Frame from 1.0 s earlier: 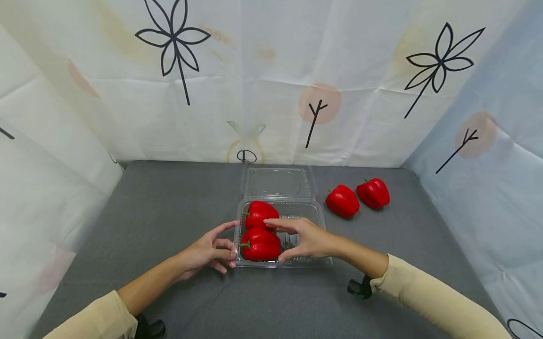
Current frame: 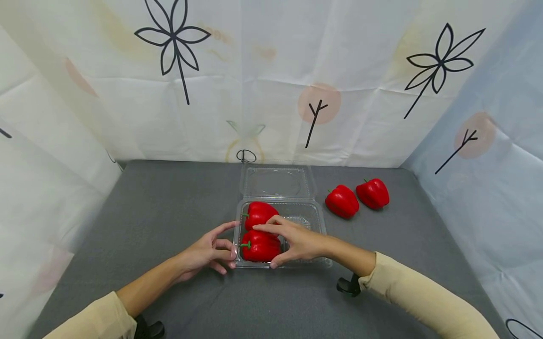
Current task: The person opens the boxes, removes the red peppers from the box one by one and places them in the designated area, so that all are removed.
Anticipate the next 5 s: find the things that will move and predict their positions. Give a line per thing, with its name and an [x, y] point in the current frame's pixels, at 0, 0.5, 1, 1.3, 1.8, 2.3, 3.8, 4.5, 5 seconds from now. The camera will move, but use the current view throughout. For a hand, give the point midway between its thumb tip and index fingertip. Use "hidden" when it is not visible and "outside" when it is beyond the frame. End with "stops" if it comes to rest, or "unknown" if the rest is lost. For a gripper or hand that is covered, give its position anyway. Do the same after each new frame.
red bell pepper: [261, 246] [262, 246] [263, 246] [263, 246] [264, 245] [286, 239] [379, 217] [387, 223] [388, 224]
right hand: [261, 248] [260, 248] [260, 247] [260, 246] [262, 245] [285, 238] [382, 215] [390, 218] [384, 202]

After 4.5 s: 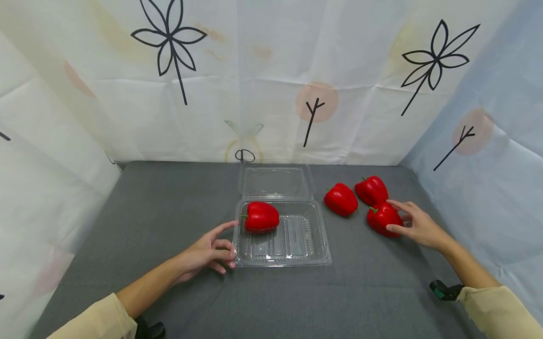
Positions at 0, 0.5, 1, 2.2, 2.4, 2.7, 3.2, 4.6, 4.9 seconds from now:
red bell pepper: [262, 218] [262, 218] [262, 218] [262, 218] [262, 218] [262, 218] [261, 218] [285, 220] [299, 217]
right hand: [389, 216] [382, 199] [335, 190] [270, 218] [264, 220] [260, 220] [259, 217] [283, 219] [298, 217]

